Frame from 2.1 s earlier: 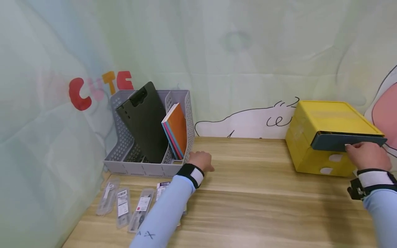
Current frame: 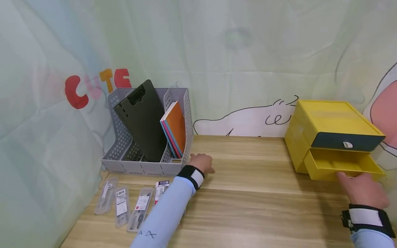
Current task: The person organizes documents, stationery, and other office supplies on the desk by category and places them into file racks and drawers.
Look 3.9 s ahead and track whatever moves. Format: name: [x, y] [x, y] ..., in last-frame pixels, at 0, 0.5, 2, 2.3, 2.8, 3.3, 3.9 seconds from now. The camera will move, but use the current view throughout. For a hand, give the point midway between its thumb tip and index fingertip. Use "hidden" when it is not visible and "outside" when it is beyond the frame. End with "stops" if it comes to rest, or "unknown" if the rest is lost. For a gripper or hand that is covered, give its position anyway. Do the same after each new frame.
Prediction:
green and blue cartoon eraser: [183, 206] [183, 206] [183, 206] [183, 206] [183, 209] [208, 188] [236, 166]
left hand: [204, 168] [204, 168] [194, 173] [186, 190] [182, 199] [196, 182] [228, 165]
right hand: [340, 178] [346, 183] [265, 173] [265, 173] [266, 174] [264, 176] [243, 171]

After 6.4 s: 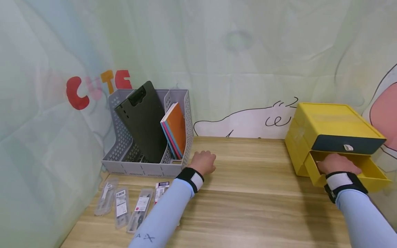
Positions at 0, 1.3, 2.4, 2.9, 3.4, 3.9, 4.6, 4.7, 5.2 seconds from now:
yellow cartoon eraser: [177, 222] [177, 222] [177, 222] hidden hidden hidden hidden [241, 169] [260, 162]
left hand: [206, 163] [197, 161] [185, 200] [173, 200] [177, 200] [197, 187] [232, 170] [233, 170] [218, 161]

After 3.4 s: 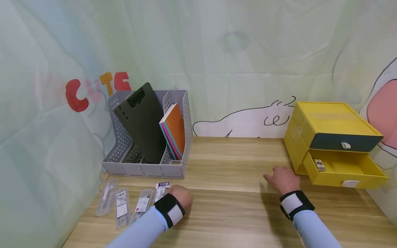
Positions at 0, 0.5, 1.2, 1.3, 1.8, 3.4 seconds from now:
yellow cartoon eraser: hidden hidden hidden [240, 169] [258, 161] [326, 165]
left hand: [177, 200] [196, 187] [231, 170] [232, 169] [217, 161] [202, 166]
right hand: [261, 173] [259, 174] [230, 172] [231, 172] [251, 163] [325, 165]

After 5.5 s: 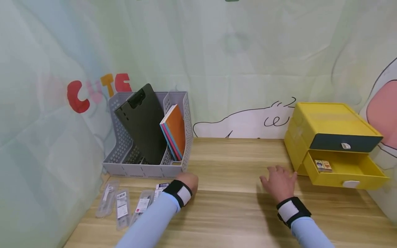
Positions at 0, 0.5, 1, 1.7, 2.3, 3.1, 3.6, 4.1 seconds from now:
white eraser with navy sleeve: hidden hidden [232, 173] [243, 175] [274, 158] hidden hidden [334, 168]
right hand: [257, 172] [250, 174] [233, 173] [232, 176] [265, 162] unknown

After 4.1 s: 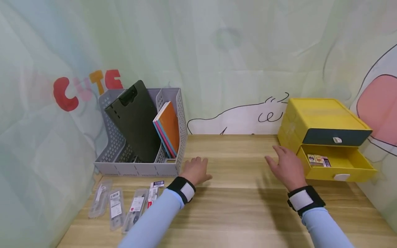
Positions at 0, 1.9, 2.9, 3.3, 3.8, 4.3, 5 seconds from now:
white eraser with navy sleeve: [158, 183] hidden [235, 176] [242, 170] [291, 152] [334, 153] [332, 161]
left hand: [202, 169] [179, 178] [222, 177] [211, 171] [200, 170] [197, 172] [196, 175]
right hand: [264, 152] [248, 176] [226, 178] [235, 171] [281, 154] [329, 153] [339, 155]

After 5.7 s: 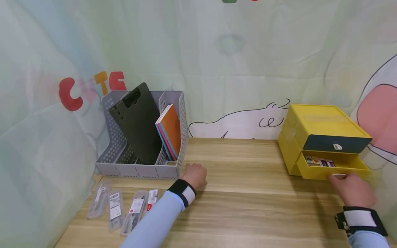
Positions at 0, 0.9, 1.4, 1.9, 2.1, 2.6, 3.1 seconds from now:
yellow drawer with white handle: [335, 167] [328, 160] stops
yellow drawer with white handle: [296, 172] [314, 171] [323, 179] [329, 186] stops
left hand: [196, 178] [195, 181] [197, 182] [198, 182] [198, 181] [192, 172] [183, 175]
right hand: [326, 178] [308, 175] [316, 191] [329, 208] [332, 202] [266, 173] [260, 182]

